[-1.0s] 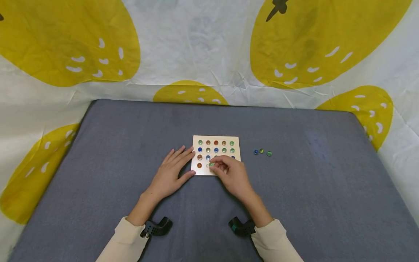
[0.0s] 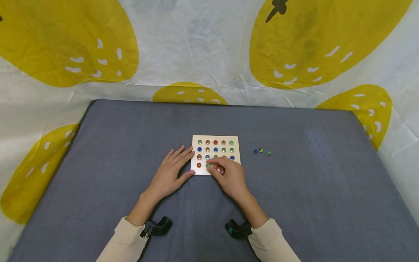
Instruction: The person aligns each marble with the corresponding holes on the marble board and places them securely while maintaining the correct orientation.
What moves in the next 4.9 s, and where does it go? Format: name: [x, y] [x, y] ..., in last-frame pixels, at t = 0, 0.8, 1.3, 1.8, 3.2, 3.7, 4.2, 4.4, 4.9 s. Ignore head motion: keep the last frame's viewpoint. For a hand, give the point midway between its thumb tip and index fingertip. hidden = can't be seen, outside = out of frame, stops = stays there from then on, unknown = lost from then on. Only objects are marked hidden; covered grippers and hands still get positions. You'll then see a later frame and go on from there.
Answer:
right hand: [211, 166] [211, 166] [211, 166] [212, 166] [249, 149] [265, 147] [277, 148] [275, 150] [273, 153]

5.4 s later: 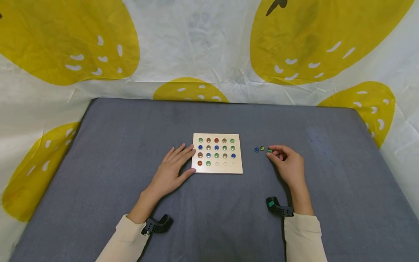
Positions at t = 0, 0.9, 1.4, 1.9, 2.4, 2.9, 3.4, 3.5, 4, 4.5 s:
green glass marble: [270, 151] [272, 149] [264, 147] [247, 150] [231, 155] [220, 161] stops
right hand: [274, 151] [275, 149] [267, 148] [250, 151] [234, 156] [222, 163] stops

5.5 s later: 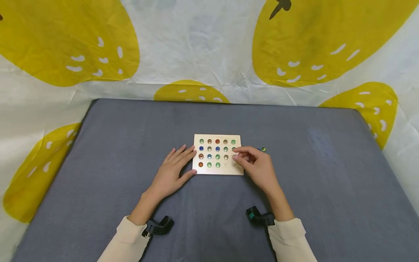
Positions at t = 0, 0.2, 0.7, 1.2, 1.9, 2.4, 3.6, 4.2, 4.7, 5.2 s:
blue glass marble: hidden hidden [258, 150] [259, 150] [258, 153] [258, 155] [258, 155] [257, 153] [251, 153] [239, 156]

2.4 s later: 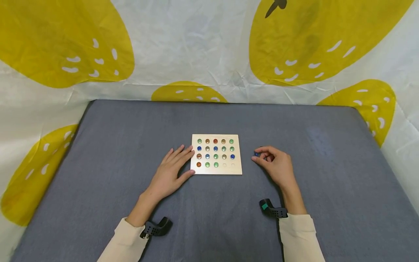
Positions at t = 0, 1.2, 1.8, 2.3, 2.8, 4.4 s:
blue glass marble: [257, 154] [257, 154] [255, 153] [249, 153] [237, 156] [225, 164]
right hand: [259, 156] [259, 156] [258, 154] [252, 154] [240, 158] [227, 166]

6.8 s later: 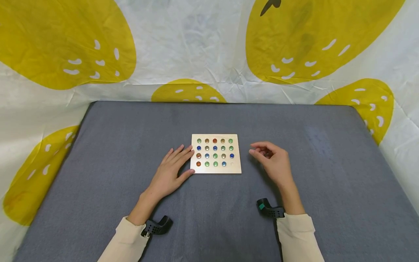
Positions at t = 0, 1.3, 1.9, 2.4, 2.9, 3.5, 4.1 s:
yellow-green glass marble: [260, 146] [260, 146] [260, 149] [260, 151] [260, 151] [254, 151] [242, 155]
right hand: [256, 149] [267, 148] [265, 150] [264, 151] [263, 152] [258, 151] [246, 157]

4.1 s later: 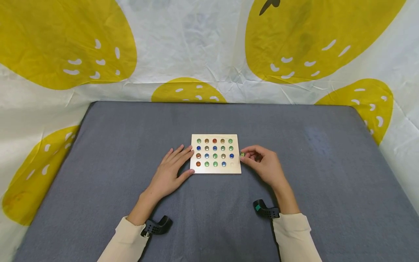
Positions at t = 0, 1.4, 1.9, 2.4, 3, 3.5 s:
yellow-green glass marble: [242, 154] [235, 163] stops
right hand: [245, 156] [238, 165] stops

